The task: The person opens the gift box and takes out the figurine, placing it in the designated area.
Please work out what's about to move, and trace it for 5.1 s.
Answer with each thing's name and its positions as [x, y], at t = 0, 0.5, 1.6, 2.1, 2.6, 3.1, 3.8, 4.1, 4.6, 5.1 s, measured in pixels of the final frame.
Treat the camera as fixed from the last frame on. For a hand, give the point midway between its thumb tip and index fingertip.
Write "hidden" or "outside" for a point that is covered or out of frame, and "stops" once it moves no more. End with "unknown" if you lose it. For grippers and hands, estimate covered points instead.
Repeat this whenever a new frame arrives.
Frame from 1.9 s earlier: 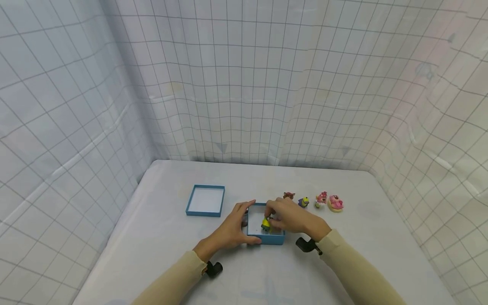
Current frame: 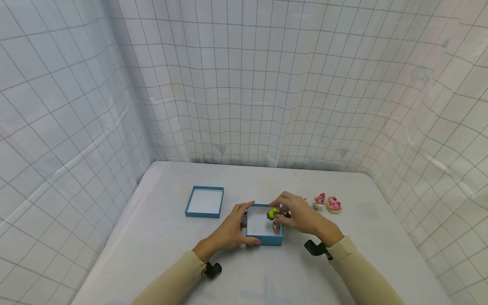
yellow-green figurine: [273, 213] [277, 211] [290, 208] [294, 207] [300, 207] [305, 208] [312, 210] [315, 212] [318, 216] [320, 219]
right hand: [265, 213] [269, 212] [282, 208] [287, 207] [293, 207] [298, 208] [305, 210] [307, 211] [310, 214] [313, 218]

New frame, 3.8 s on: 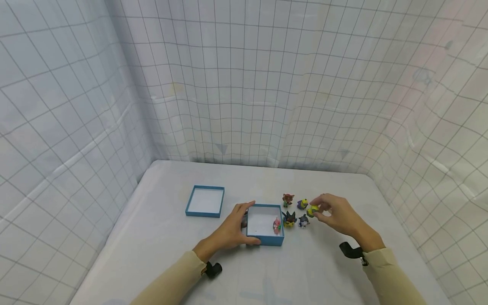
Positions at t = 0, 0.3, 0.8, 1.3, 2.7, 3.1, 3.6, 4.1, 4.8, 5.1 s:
yellow-green figurine: [313, 211] [315, 213] [318, 216] [321, 220] stops
right hand: [305, 210] [308, 212] [311, 215] [313, 218] [311, 221] [310, 216] [301, 212] [285, 214] [269, 220] [264, 223]

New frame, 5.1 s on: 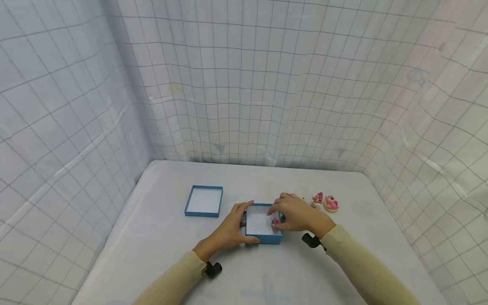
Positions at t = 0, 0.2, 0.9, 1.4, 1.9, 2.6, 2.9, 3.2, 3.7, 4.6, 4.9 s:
small pink figurine: [275, 224] [275, 224] [274, 224] [273, 224] [272, 223] [272, 221] [272, 219] [272, 217] [276, 213] [296, 208] [304, 208]
right hand: [263, 222] [262, 224] [262, 226] [262, 225] [260, 223] [260, 221] [259, 220] [259, 219] [264, 214] [283, 211] [290, 210]

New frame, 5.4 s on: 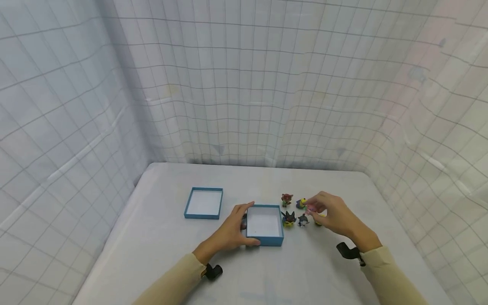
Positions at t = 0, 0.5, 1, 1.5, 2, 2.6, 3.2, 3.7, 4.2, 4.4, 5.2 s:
small pink figurine: [313, 208] [323, 205] [332, 206] [336, 209] [337, 213] [337, 216] stops
right hand: [300, 210] [310, 208] [319, 208] [325, 213] [326, 218] [326, 221] [325, 222] [325, 222] [326, 220] stops

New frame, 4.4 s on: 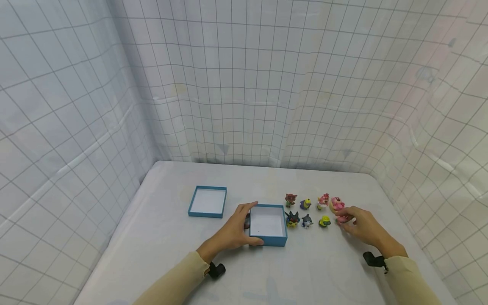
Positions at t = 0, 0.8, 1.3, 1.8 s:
right hand: [330, 222] [332, 219] [330, 212] [322, 211]

